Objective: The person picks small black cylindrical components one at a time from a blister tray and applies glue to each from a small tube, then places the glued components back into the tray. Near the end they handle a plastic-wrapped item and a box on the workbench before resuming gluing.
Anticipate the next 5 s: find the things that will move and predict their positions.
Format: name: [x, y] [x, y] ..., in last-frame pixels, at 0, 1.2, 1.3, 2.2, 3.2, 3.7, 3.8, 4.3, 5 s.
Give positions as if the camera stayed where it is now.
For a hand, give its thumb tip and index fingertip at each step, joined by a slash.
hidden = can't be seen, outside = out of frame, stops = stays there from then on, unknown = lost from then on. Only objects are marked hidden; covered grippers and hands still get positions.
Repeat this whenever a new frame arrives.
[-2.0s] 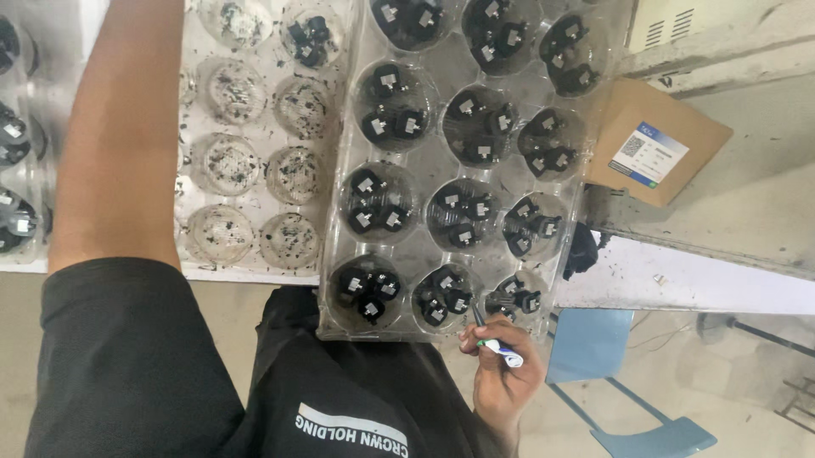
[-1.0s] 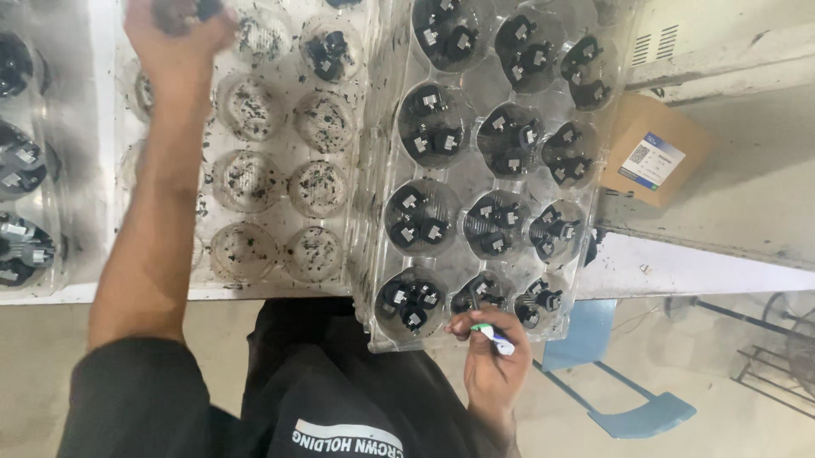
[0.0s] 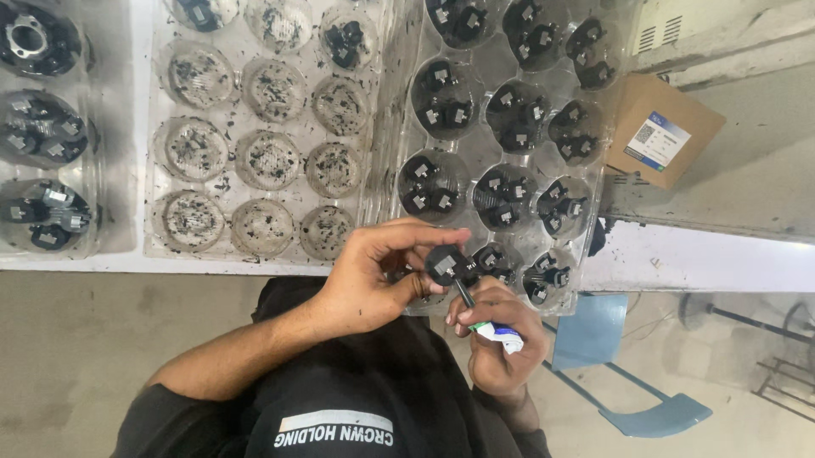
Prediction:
squeezed glue tube with black nozzle: [492, 331] [488, 337] [485, 334] [494, 341] [578, 338] [620, 334] [619, 325] hidden hidden
small black cylindrical component: [447, 265] [443, 268] [441, 267] [451, 291] hidden hidden hidden hidden hidden
crumpled black rag: [597, 237] [597, 237] [597, 237] [597, 237] [597, 237] [597, 237] [597, 237] [561, 232] [649, 246]
left hand: [429, 279]/[461, 238] [434, 296]/[460, 244] [439, 296]/[462, 249] [439, 306]/[465, 279] [387, 49]/[384, 15] unknown
right hand: [477, 316]/[469, 314] [470, 325]/[464, 322] [470, 324]/[463, 318] [475, 321]/[470, 320] [571, 333]/[564, 318] [610, 325]/[608, 316] [609, 315]/[607, 305] [532, 239]/[539, 213] [502, 123]/[510, 102]

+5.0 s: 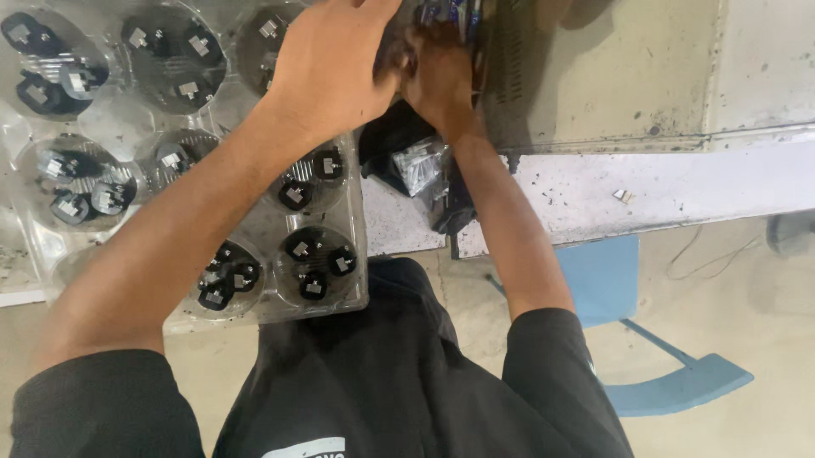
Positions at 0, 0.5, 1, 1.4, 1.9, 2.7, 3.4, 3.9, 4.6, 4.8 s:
cardboard box with label: [471, 25] [478, 9] outside outside [439, 9] [434, 3] outside outside [430, 0] [430, 0]
blue and white glue tube: hidden hidden [412, 88] [416, 125] [418, 120] [420, 122] hidden hidden hidden hidden
blue and white glue tube: hidden hidden hidden hidden hidden hidden hidden [439, 71] [416, 103] [418, 103]
left hand: [399, 59]/outside [392, 79]/outside [407, 101]/[421, 56] [404, 87]/[405, 76] [402, 90]/[396, 82] [399, 72]/[392, 60] [402, 1]/outside [409, 18]/[411, 2] [381, 41]/[385, 28] [386, 55]/[392, 43]
right hand: [395, 56]/[393, 26] [373, 49]/[361, 15] [399, 107]/[417, 79] [400, 120]/[406, 96] [397, 125]/[406, 96] [399, 98]/[407, 81] [448, 10]/outside [428, 90]/[437, 47] [401, 111]/[409, 73] [403, 109]/[409, 75]

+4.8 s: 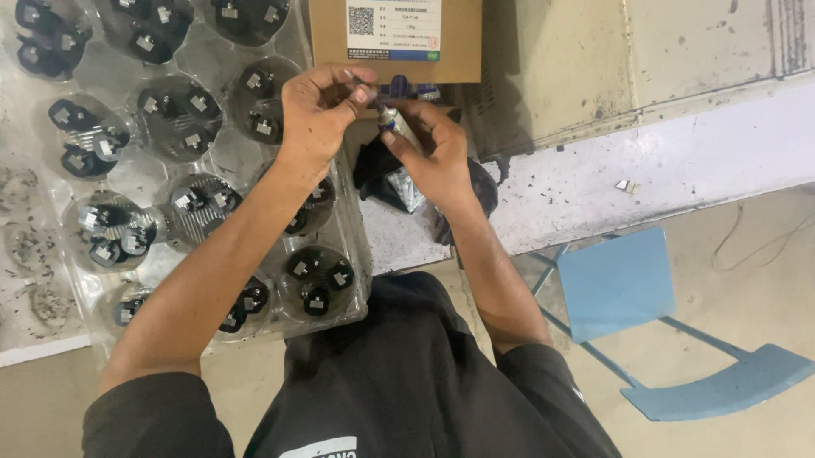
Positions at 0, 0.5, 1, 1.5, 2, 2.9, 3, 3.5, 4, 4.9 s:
cardboard box with label: [396, 41] [398, 34] [416, 24] [426, 33] [422, 105] stops
blue and white glue tube: [400, 130] [424, 122] hidden hidden hidden hidden hidden hidden hidden hidden
blue and white glue tube: hidden hidden hidden hidden [428, 157] [520, 302] [535, 259] [523, 211] stops
crumpled black rag: [476, 195] [476, 195] [476, 195] [476, 195] [476, 195] [476, 195] [476, 195] [476, 195] [476, 195] [497, 187]
left hand: [365, 92]/[368, 81] [362, 78]/[362, 41] [378, 90]/[385, 49] [389, 96]/[393, 57] [422, 176]/[420, 111] [481, 304]/[481, 256] [486, 285]/[475, 228] [412, 194]/[401, 162] [395, 184]/[395, 153] [467, 205]/[466, 199]
right hand: [387, 138]/[388, 107] [405, 93]/[406, 72] [336, 87]/[319, 65] [361, 79]/[346, 56] [488, 115]/[485, 101] [540, 258]/[547, 240] [554, 225]/[551, 213] [610, 221]/[527, 199] [617, 201]/[512, 176] [609, 198]/[510, 179]

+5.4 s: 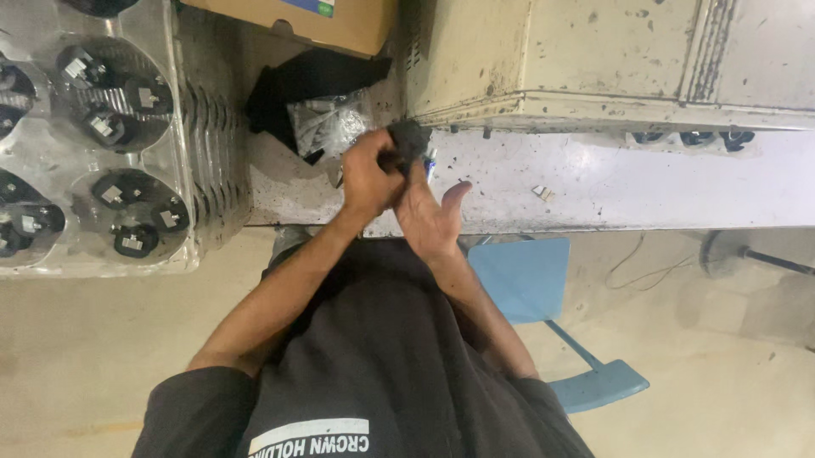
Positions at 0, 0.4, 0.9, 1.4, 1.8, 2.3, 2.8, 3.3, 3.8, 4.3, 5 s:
crumpled black rag: [406, 144] [380, 144] [391, 160] [375, 150] [382, 162] stops
clear plastic bag of nozzles: [327, 126] [327, 126] [327, 126] [345, 126] [341, 134] [336, 138] [337, 138] [339, 136] [341, 135] [328, 139] [328, 139]
left hand: [401, 151]/[391, 145] [367, 157]/[360, 152] [362, 162]/[374, 138] [338, 112]/[343, 101] [334, 113]/[343, 97] [334, 113]/[336, 101] [332, 118]/[337, 93] [365, 129]/[366, 109] [363, 120]/[364, 100] [383, 186]/[394, 162] [475, 225]/[478, 221]
right hand: [475, 183]/[396, 147] [524, 206]/[427, 156] [428, 185]/[431, 159] [376, 139]/[377, 118] [359, 95]/[352, 74] [338, 104]/[331, 87] [348, 109]/[339, 99] [365, 117]/[353, 106] [376, 122]/[367, 111] [394, 177]/[398, 169] [536, 184]/[553, 183]

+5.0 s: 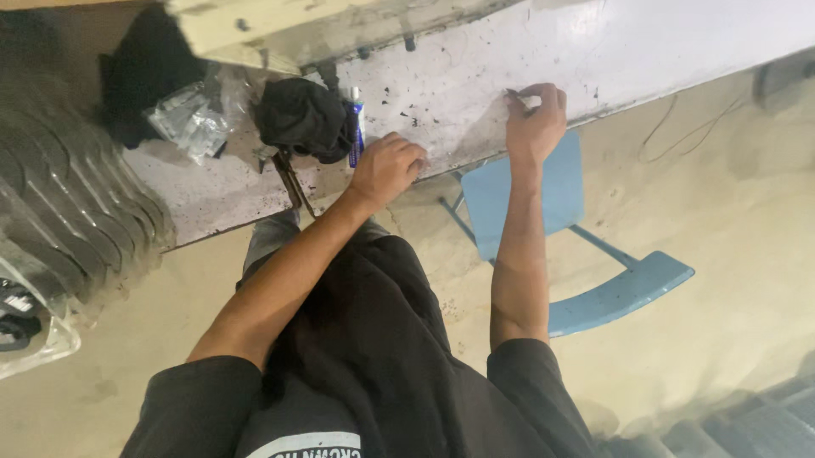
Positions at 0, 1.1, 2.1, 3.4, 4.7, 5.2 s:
small clear plastic nozzle: hidden [424, 158] [421, 156] [399, 177] [320, 192] hidden
small blade with taped grip: [516, 97] [439, 158] [438, 155] [463, 107] stops
left hand: [440, 154]/[441, 148] [431, 154]/[434, 144] [431, 151]/[433, 145] [391, 190]/[404, 176] [309, 190]/[307, 197] [293, 198]/[287, 201]
right hand: [503, 77]/[523, 69] [435, 156]/[433, 144] [431, 154]/[430, 147] [424, 182]/[420, 180] [333, 189]/[319, 183] [331, 155]/[336, 175]

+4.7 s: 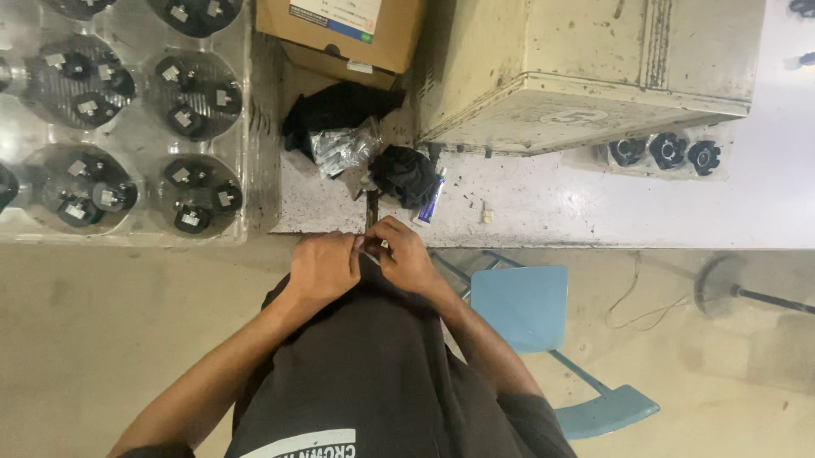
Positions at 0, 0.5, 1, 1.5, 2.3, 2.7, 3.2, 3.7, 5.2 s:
blue and white glue tube: [430, 200] [430, 200] [450, 200] [460, 191] [516, 240] [545, 259] [557, 239] [559, 253] [536, 285]
small clear plastic nozzle: [365, 247] hidden hidden hidden hidden hidden hidden [529, 270] hidden
left hand: [357, 243]/[351, 249] [345, 244]/[337, 246] [360, 257]/[340, 248] [391, 239]/[375, 228] [480, 238]/[487, 231] [497, 246]/[516, 243] [518, 246]/[529, 238] [530, 262]/[533, 254] [384, 191]/[390, 190]
right hand: [376, 248]/[369, 239] [381, 224]/[377, 241] [453, 177]/[461, 169] [448, 187]/[468, 175] [492, 247]/[485, 246] [519, 244]/[504, 264] [548, 252]/[542, 242] [550, 271]/[546, 248] [524, 280]/[524, 267]

